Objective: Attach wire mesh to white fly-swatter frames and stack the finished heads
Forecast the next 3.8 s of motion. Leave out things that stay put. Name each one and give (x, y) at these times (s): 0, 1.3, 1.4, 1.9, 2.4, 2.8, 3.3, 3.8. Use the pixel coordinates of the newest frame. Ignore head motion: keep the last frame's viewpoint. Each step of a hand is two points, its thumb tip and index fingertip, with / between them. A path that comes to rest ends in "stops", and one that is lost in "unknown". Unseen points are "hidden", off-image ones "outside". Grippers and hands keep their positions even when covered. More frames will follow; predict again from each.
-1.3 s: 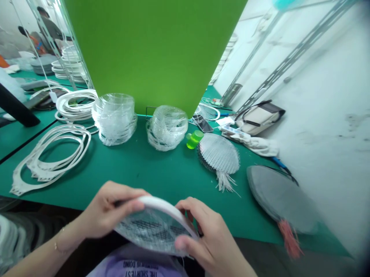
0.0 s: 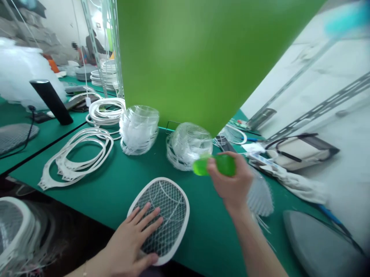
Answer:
assembled white swatter head: (158, 220) (161, 217) (160, 216) (155, 204) (156, 203) (157, 200) (156, 202) (156, 205)
green plastic mallet: (214, 165) (195, 197) (198, 198) (188, 216) (172, 237) (161, 241) (216, 171) (216, 171)
left hand: (159, 256)/(167, 218) (176, 200)/(183, 184) (177, 200)/(186, 186) (170, 188)/(175, 175) (175, 194)/(182, 181) (175, 196)/(184, 189) (152, 177)/(147, 164) (136, 185)/(137, 176)
right hand: (209, 156)/(217, 153) (191, 190)/(197, 190) (196, 191)/(203, 191) (181, 206)/(187, 204) (166, 228)/(171, 223) (159, 238)/(163, 233) (214, 163)/(230, 163) (187, 208)/(182, 209)

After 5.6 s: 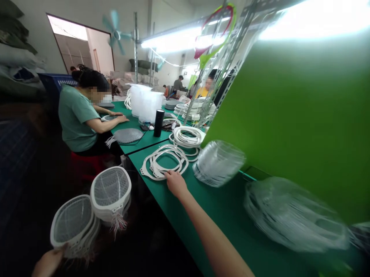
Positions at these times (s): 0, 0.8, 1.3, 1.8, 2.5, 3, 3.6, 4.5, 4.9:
white oval swatter frame: (165, 162) (207, 235) (213, 239) stops
white oval swatter frame: (167, 163) outside outside stops
diamond wire mesh with white lead: hidden hidden hidden hidden (230, 256) (210, 244) (211, 240) (212, 239) (212, 237)
left hand: (70, 236)/(60, 253) (180, 245)/(201, 248) (194, 273)/(212, 258) outside (224, 252)/(209, 231) (199, 237)/(189, 219) (201, 234)/(191, 219) (204, 236)/(191, 218) (202, 232)/(190, 213)
right hand: (170, 179)/(164, 175) outside outside unknown

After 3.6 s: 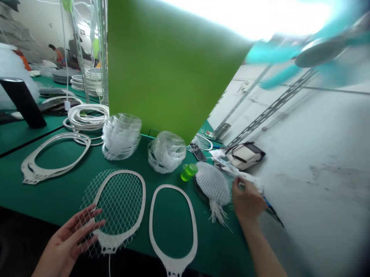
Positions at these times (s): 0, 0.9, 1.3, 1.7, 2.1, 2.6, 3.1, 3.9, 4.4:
white oval swatter frame: (119, 208) (119, 208) (119, 208) (119, 208) (118, 205) (119, 205) (110, 196) stops
white oval swatter frame: (173, 226) (173, 226) (173, 226) (173, 226) (173, 226) (173, 226) (173, 226) (162, 222) (161, 223)
diamond wire mesh with white lead: (112, 212) (113, 211) (113, 209) (114, 203) (124, 203) (120, 203) (110, 194) stops
diamond wire mesh with white lead: hidden (211, 180) (224, 181) (180, 223) (177, 216) (177, 216) (179, 222) (170, 223) (162, 220)
left hand: (94, 219)/(94, 207) (96, 220)/(94, 206) (93, 218)/(91, 203) (95, 207)/(94, 197) (94, 204)/(82, 187) (104, 239)/(107, 203) (107, 228)/(112, 200) (139, 243)/(146, 231) (148, 252)/(142, 209)
right hand: (237, 180)/(238, 178) (209, 190)/(211, 187) (234, 184)/(235, 181) (165, 236)/(171, 221) (136, 201)/(136, 206) (134, 203)/(135, 209) (178, 205)/(182, 208) (189, 215)/(192, 216) (183, 211)/(190, 206)

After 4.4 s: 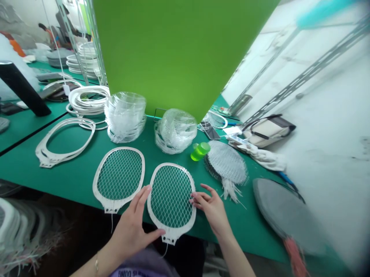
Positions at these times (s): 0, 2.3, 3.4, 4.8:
white oval swatter frame: (172, 200) (171, 192) stops
clear ribbed plastic spacer: hidden (96, 153) (119, 174) (120, 175)
clear ribbed plastic spacer: hidden (168, 190) (163, 184) (163, 184)
left hand: (160, 225)/(151, 188) (83, 188)/(97, 178) (130, 163)/(127, 153) (132, 165)/(128, 154)
right hand: (193, 189)/(200, 184) (174, 188)/(169, 176) (130, 148)/(128, 150) (133, 149)/(132, 150)

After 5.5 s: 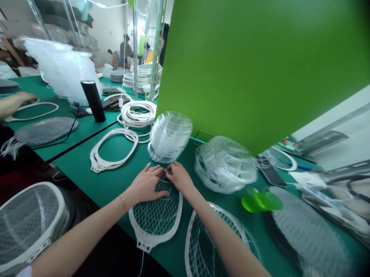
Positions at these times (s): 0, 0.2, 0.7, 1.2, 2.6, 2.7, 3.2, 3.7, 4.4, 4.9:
clear ribbed plastic spacer: (225, 246) (225, 246) (225, 246) (225, 246) (225, 246) (225, 246) (228, 272) (228, 266) stops
left hand: (169, 195)/(166, 178) (170, 195)/(166, 178) (170, 195)/(168, 177) (155, 209)/(163, 187) (143, 233)/(160, 192) (141, 232)/(160, 192) (211, 252)/(216, 221) (229, 242)/(221, 216) (229, 248)/(224, 216) (228, 251)/(224, 217)
right hand: (168, 171)/(167, 171) (168, 170)/(167, 172) (168, 171)/(167, 175) (155, 242)/(155, 240) (150, 233)/(156, 235) (147, 233)/(154, 229) (244, 227)/(240, 222) (230, 213)/(226, 212) (227, 213)/(220, 211) (229, 213)/(221, 213)

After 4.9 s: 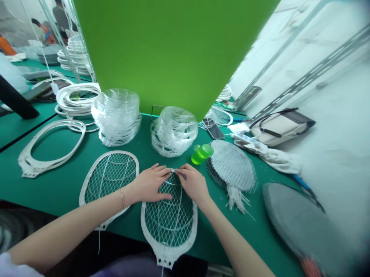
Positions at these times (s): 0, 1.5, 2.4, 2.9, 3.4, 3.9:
left hand: (174, 199)/(174, 175) (172, 199)/(172, 176) (174, 202)/(173, 177) (177, 204)/(173, 180) (168, 217)/(175, 193) (167, 240)/(179, 203)
right hand: (178, 171)/(174, 173) (178, 171)/(176, 174) (177, 176)/(173, 172) (174, 177)/(173, 180) (180, 227)/(182, 217) (173, 255)/(175, 249)

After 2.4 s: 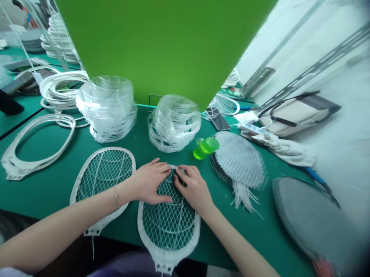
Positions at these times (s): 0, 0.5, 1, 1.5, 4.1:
left hand: (173, 204)/(173, 174) (177, 206)/(173, 178) (166, 223)/(175, 194) (166, 247)/(180, 205) (144, 235)/(140, 184)
right hand: (177, 174)/(172, 169) (174, 175)/(173, 178) (181, 233)/(182, 222) (173, 263)/(175, 255) (244, 223)/(234, 213)

